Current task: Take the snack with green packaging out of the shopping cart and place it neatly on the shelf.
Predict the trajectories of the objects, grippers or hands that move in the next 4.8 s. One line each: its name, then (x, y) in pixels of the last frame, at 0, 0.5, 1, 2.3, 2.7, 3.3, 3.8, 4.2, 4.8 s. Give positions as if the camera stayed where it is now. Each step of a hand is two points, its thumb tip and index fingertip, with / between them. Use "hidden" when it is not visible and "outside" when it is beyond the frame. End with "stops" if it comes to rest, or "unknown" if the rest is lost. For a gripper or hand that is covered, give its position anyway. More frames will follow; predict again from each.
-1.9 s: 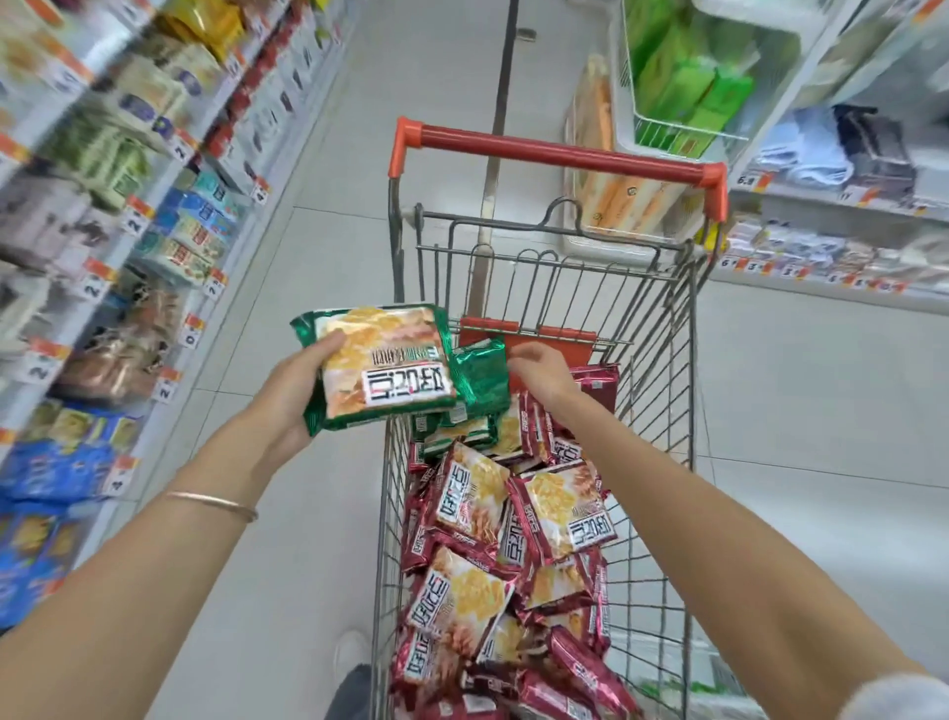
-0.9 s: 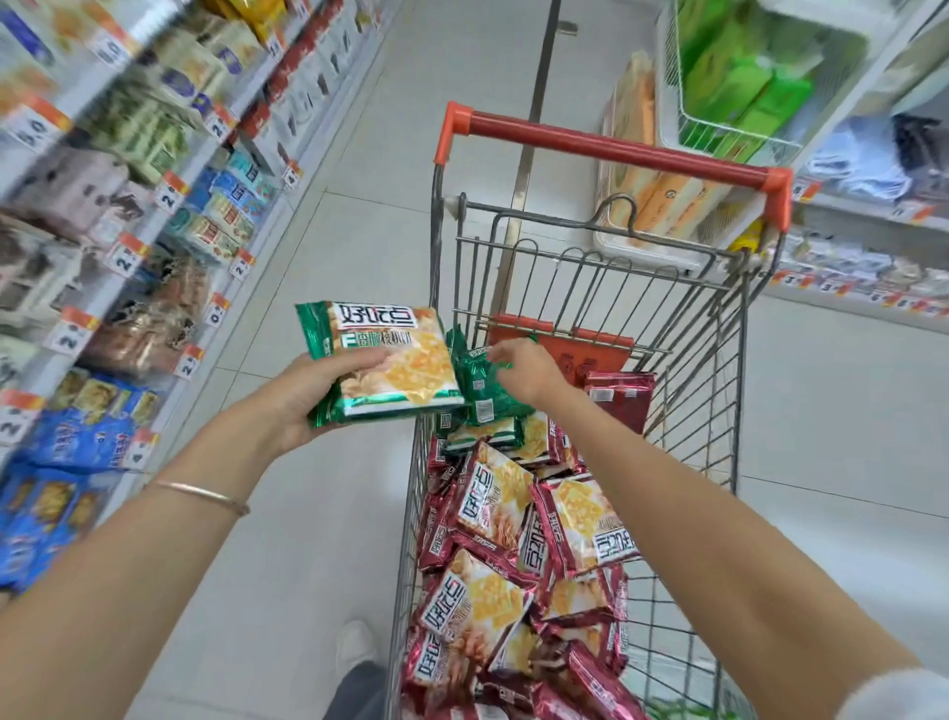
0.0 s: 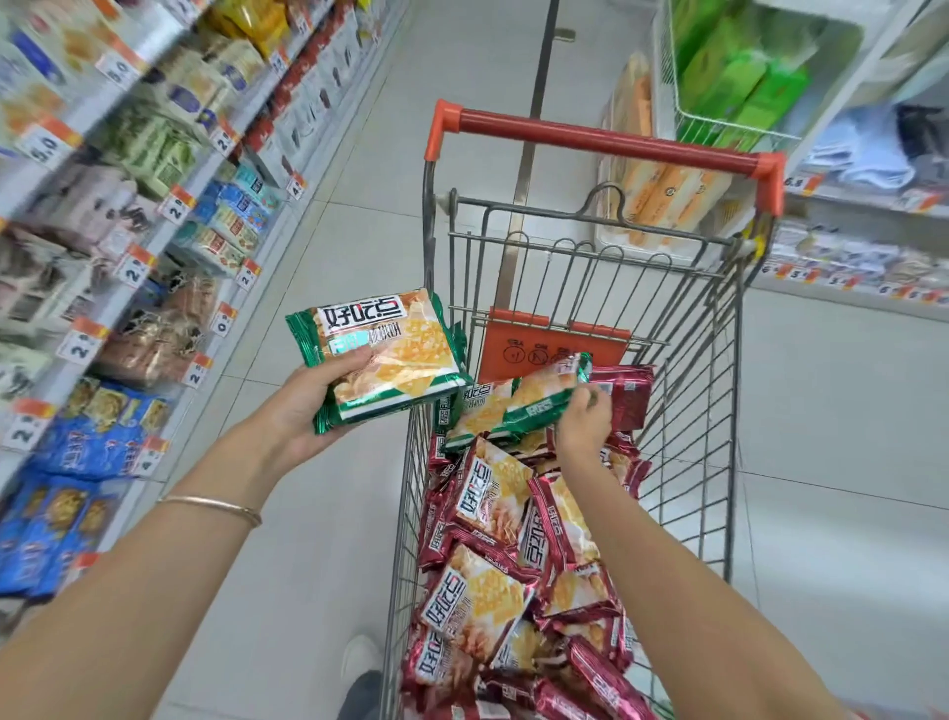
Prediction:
green biscuit pack: (378, 356) (478, 354) (575, 589) hidden hidden hidden hidden hidden hidden
green biscuit pack: (537, 398) (645, 361) (683, 558) hidden hidden hidden hidden hidden hidden
left hand: (378, 359)/(382, 357) (479, 327)/(480, 354) (662, 465)/(632, 543) unknown
right hand: (585, 394)/(577, 390) (716, 343)/(676, 341) (728, 573)/(697, 539) unknown

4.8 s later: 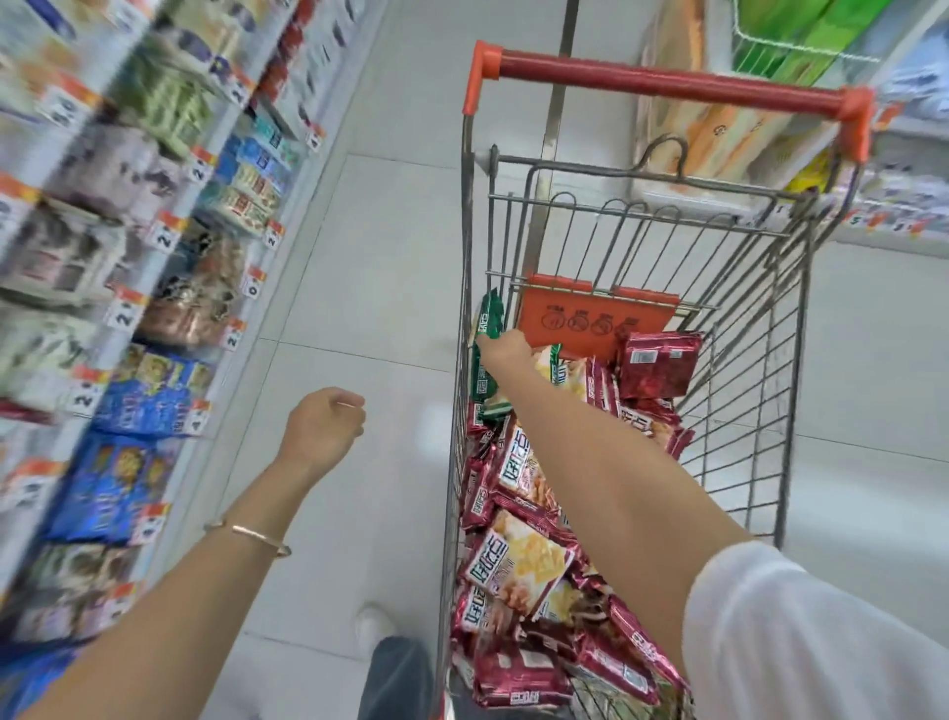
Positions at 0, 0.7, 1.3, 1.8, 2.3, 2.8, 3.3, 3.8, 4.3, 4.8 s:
green biscuit pack: (486, 344) (505, 353) (477, 297) (330, 340) (434, 320) (561, 708) hidden hidden hidden hidden
green biscuit pack: (537, 374) (537, 374) (537, 374) (516, 382) (607, 311) (689, 661) hidden hidden hidden hidden
left hand: (355, 418)/(365, 411) (370, 372)/(378, 365) (480, 294)/(480, 296) (324, 336)/(338, 332) (428, 262)/(454, 302) (686, 708)/(611, 556) unknown
right hand: (484, 338)/(492, 354) (514, 363)/(522, 351) (577, 315)/(553, 309) (517, 389)/(534, 403) (638, 353)/(630, 342) (734, 686)/(673, 659) unknown

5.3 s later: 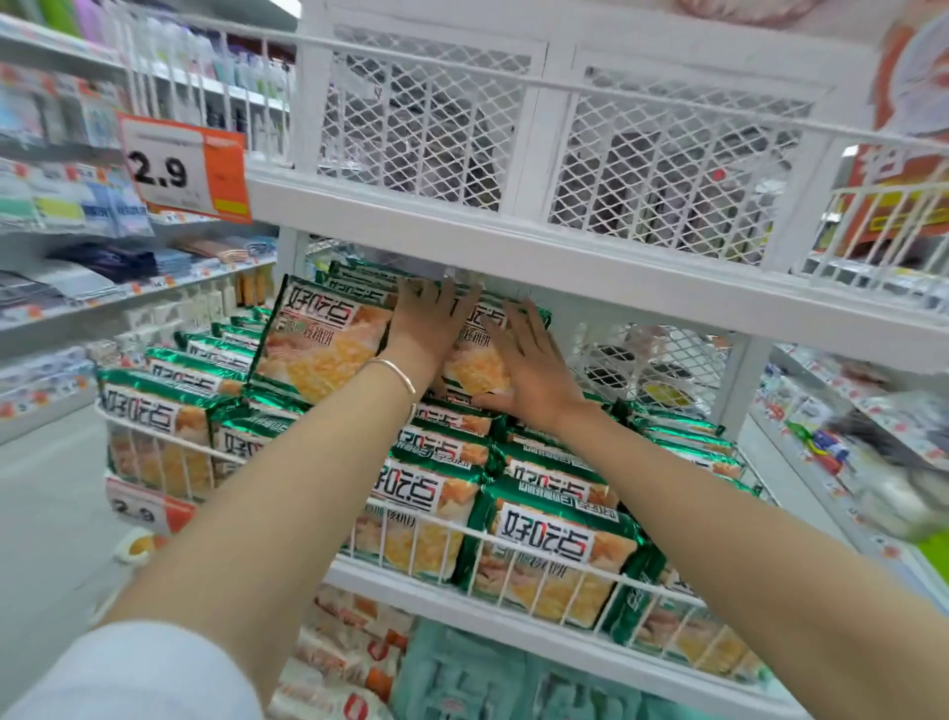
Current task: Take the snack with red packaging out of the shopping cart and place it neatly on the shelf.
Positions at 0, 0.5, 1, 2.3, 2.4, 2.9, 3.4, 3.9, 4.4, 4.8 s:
green biscuit pack: (482, 349) (450, 338) stops
left hand: (445, 395)/(472, 277) (274, 450)/(289, 321) outside outside outside outside outside outside outside (303, 7)/(323, 7)
right hand: (472, 402)/(487, 316) (316, 477)/(366, 373) outside outside outside outside outside outside outside outside

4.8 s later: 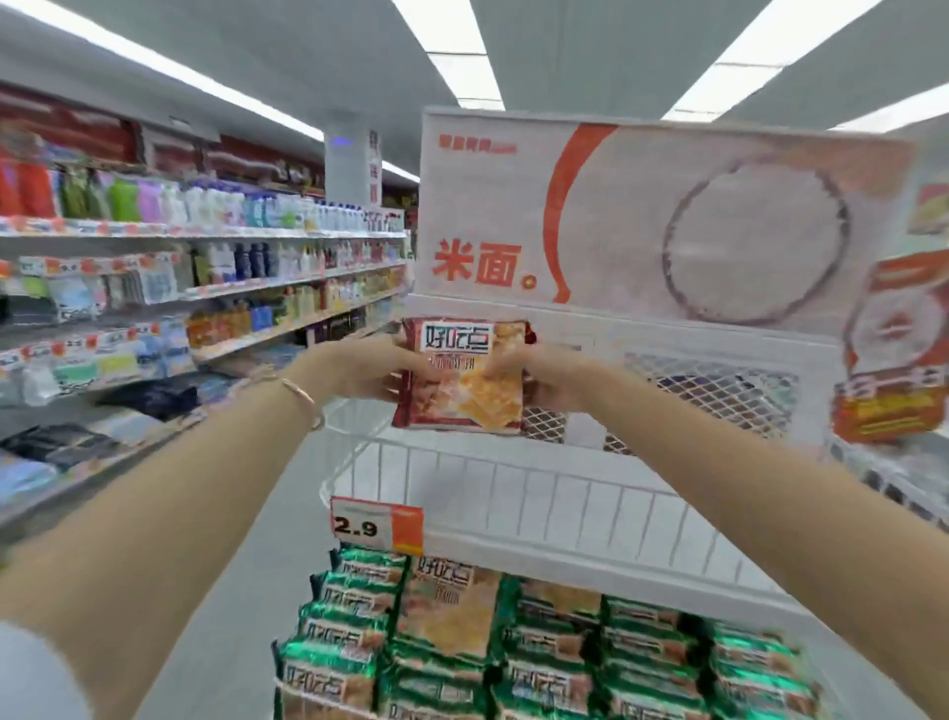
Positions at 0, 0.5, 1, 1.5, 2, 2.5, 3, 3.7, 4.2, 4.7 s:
red biscuit pack: (360, 412) (468, 377) (446, 367) (433, 361) hidden hidden hidden hidden hidden hidden
red biscuit pack: (464, 374) (442, 421) (434, 412) (425, 416) stops
left hand: (439, 385)/(447, 373) (414, 441)/(439, 359) (407, 431)/(428, 351) (393, 384)/(368, 325) outside outside outside outside outside outside
right hand: (484, 381)/(480, 374) (447, 423)/(473, 390) (459, 433)/(459, 367) (443, 390)/(440, 364) (29, 625)/(31, 567) outside outside outside outside outside

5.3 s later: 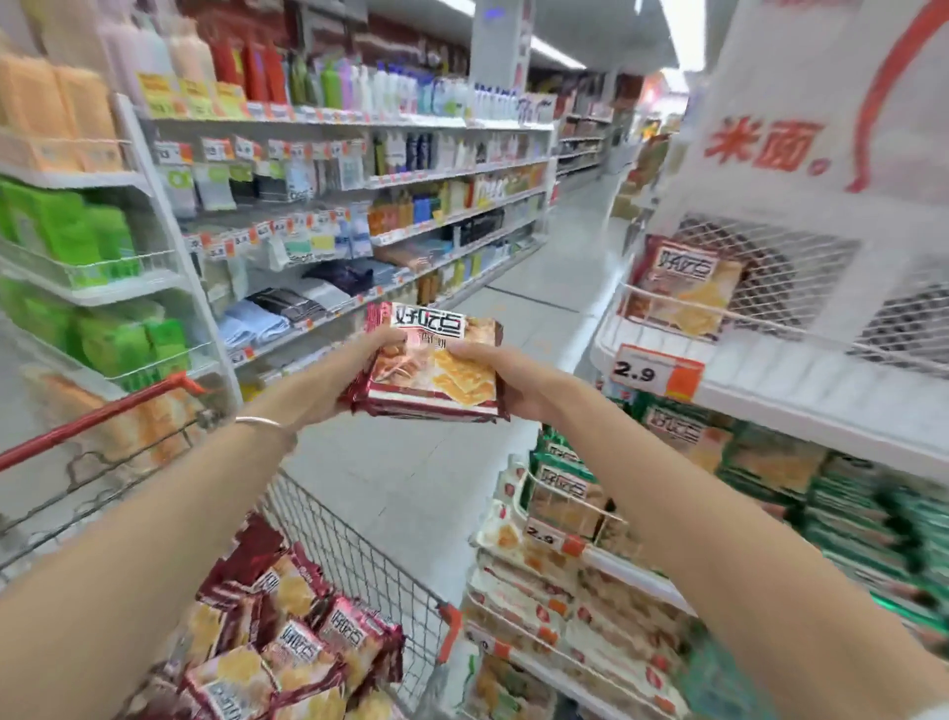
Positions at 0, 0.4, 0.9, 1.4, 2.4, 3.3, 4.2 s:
red biscuit pack: (427, 411) (569, 335) (708, 261) (699, 267) hidden hidden hidden
red biscuit pack: (433, 361) (725, 209) (680, 318) (674, 315) (687, 319) stops
red biscuit pack: outside outside outside outside outside outside (220, 676)
left hand: (405, 336)/(405, 362) (694, 178)/(686, 194) (656, 300)/(648, 244) (663, 309)/(658, 241) (321, 489)/(314, 480) (181, 706)/(194, 700) (220, 659)/(205, 700)
right hand: (444, 354)/(440, 364) (739, 207)/(734, 214) (701, 332)/(724, 324) (692, 304)/(694, 313) (421, 468)/(424, 430) outside/(288, 694) (341, 665)/(357, 617)

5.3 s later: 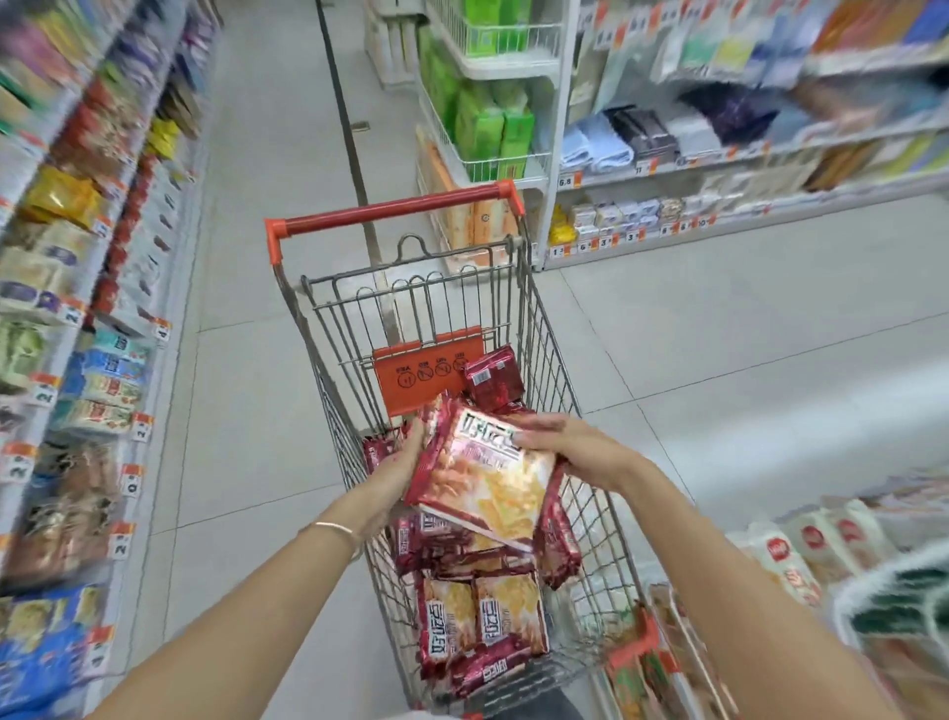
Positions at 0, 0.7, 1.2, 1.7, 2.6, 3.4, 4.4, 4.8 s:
red biscuit pack: (433, 453) (786, 689) hidden hidden hidden hidden hidden hidden
red biscuit pack: (489, 475) (830, 531) hidden hidden hidden hidden hidden hidden
left hand: (426, 417)/(445, 471) (833, 494)/(778, 488) unknown
right hand: (511, 448)/(507, 441) (898, 552)/(836, 521) unknown

